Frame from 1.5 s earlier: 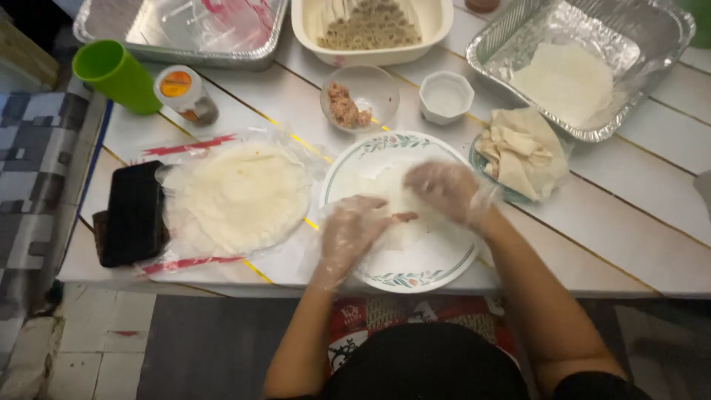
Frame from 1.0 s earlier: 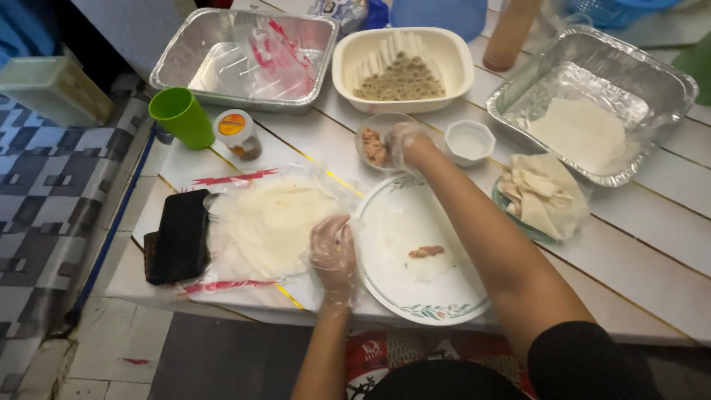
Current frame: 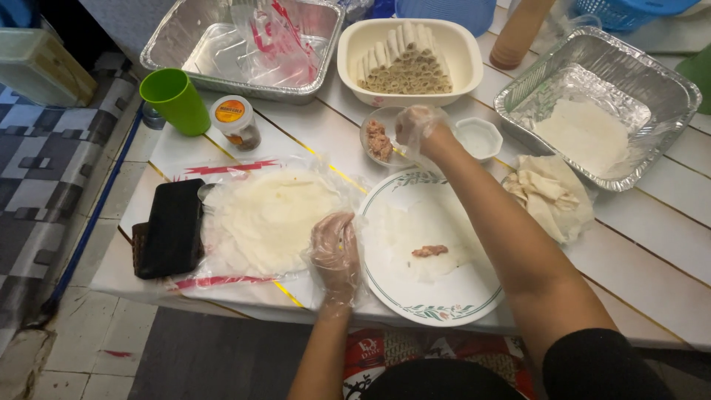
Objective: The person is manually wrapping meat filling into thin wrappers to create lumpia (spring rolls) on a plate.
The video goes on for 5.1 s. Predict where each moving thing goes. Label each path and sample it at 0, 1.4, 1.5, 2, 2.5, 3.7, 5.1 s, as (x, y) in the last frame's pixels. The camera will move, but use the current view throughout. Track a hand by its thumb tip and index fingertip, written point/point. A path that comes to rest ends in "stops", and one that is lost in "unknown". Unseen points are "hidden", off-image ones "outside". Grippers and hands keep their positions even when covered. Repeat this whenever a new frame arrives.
left hand: (349, 224)/(352, 217) (348, 225)/(352, 219) (349, 224)/(353, 219) (350, 225)/(354, 219) (348, 224)/(352, 218) (377, 236)/(378, 226) (437, 257)/(433, 246)
right hand: (398, 130)/(401, 130) (402, 130)/(397, 125) (403, 143)/(398, 132) (399, 155)/(399, 144) (395, 148)/(395, 141) (410, 267)/(404, 247) (443, 266)/(434, 254)

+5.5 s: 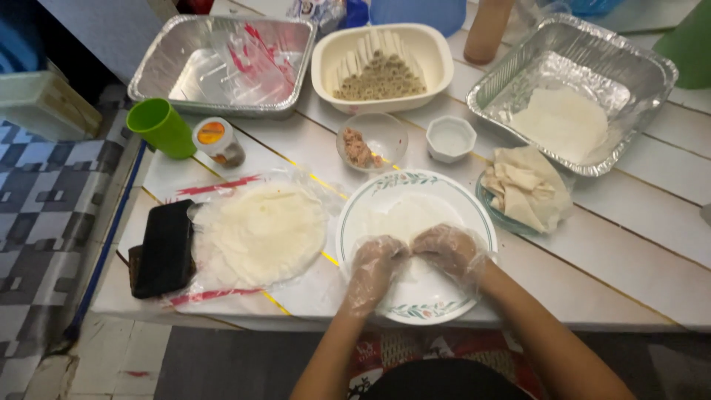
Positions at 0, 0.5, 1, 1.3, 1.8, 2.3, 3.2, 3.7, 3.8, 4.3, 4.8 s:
right hand: (423, 256)/(412, 246) (410, 257)/(406, 251) (419, 257)/(411, 247) (412, 255)/(407, 248) (414, 250)/(409, 246) (422, 263)/(415, 249) (425, 259)/(421, 252) (429, 256)/(422, 233) (424, 258)/(419, 241) (431, 261)/(419, 241) (426, 259)/(419, 255)

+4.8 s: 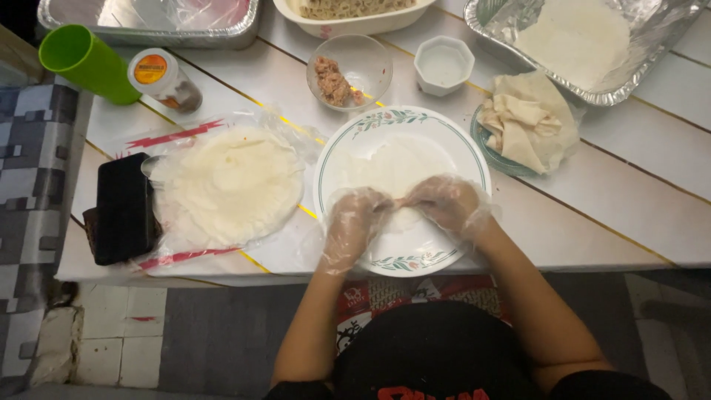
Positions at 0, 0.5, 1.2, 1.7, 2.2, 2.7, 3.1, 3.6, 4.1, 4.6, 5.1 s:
left hand: (394, 210)/(389, 200) (335, 200)/(330, 189) (372, 211)/(382, 199) (367, 201)/(376, 191) (376, 211)/(389, 198) (373, 159)/(371, 149) (375, 187)/(381, 174) (376, 185)/(373, 168) (377, 193)/(375, 168) (379, 193)/(372, 169) (376, 198)/(379, 179)
right hand: (414, 207)/(406, 204) (353, 238)/(360, 233) (403, 200)/(403, 185) (408, 214)/(401, 205) (412, 173)/(408, 152) (407, 172)/(400, 144) (398, 205)/(397, 177) (398, 189)/(397, 166) (437, 94)/(442, 71) (407, 192)/(384, 174) (435, 208)/(411, 196)

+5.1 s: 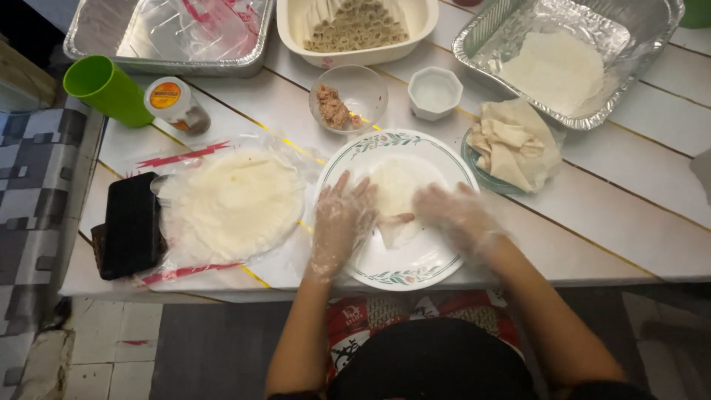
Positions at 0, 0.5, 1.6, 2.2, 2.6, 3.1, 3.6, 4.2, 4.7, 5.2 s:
thin white lumpia wrapper: (400, 202) (418, 207) (414, 210) (393, 202) (390, 200) (393, 204) (394, 202) (390, 200) stops
left hand: (374, 213)/(377, 195) (441, 173)/(436, 171) (420, 202)/(418, 180) (383, 192)/(378, 162) (380, 175)/(378, 148) (384, 179)/(407, 168) (360, 211)/(385, 196) (369, 228)/(387, 216) (386, 236)/(392, 233) (381, 216)/(379, 214)
right hand: (430, 222)/(407, 211) (470, 206)/(459, 193) (424, 219)/(431, 189) (392, 223)/(399, 221) (390, 245)/(399, 221) (400, 238)/(396, 219) (418, 209)/(396, 186) (435, 237)/(403, 233) (433, 233)/(412, 228) (402, 224)/(398, 209)

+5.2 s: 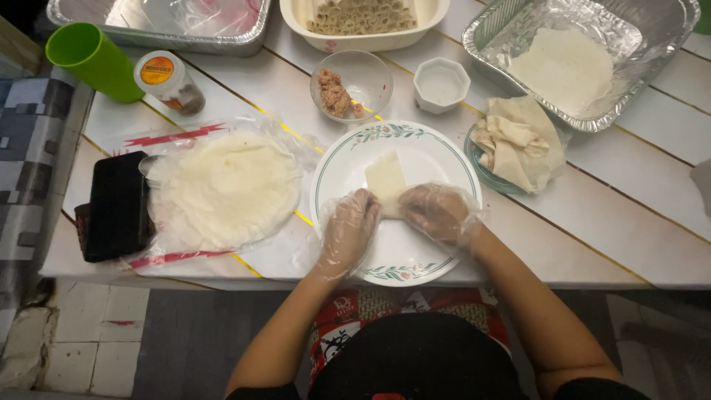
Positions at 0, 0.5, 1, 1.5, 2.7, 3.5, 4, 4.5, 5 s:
left hand: (378, 209)/(376, 208) (383, 212)/(378, 209) (380, 201)/(374, 199) (388, 218)/(383, 217) (380, 206)/(369, 204) (374, 195)/(368, 190) (380, 199)/(375, 195) (382, 206)/(377, 203) (381, 198)/(367, 204)
right hand: (399, 219)/(396, 203) (398, 204)/(400, 205) (397, 206)/(406, 204) (402, 194)/(404, 189) (396, 202)/(392, 196) (391, 195)/(387, 186) (398, 190)/(401, 189) (396, 204)/(401, 198) (391, 201)/(396, 194)

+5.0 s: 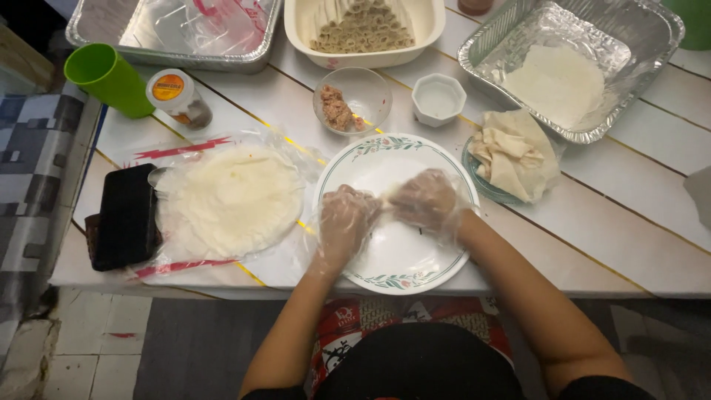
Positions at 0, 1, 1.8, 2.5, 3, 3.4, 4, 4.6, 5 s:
thin white lumpia wrapper: (384, 201) (400, 197) (411, 135) (403, 132) (411, 131) (411, 135) (410, 135) (410, 132) (404, 134)
left hand: (381, 208)/(367, 213) (394, 204)/(392, 196) (410, 145)/(407, 129) (387, 134)/(391, 124) (393, 141)/(397, 126) (405, 151)/(402, 135) (411, 152)/(403, 136) (407, 134)/(401, 132) (396, 135)/(391, 136)
right hand: (391, 211)/(395, 204) (401, 204)/(396, 188) (414, 139)/(414, 124) (414, 135)/(415, 120) (420, 133)/(422, 105) (416, 137)/(422, 107) (411, 140)/(414, 113) (404, 149)/(413, 112) (392, 154)/(409, 108)

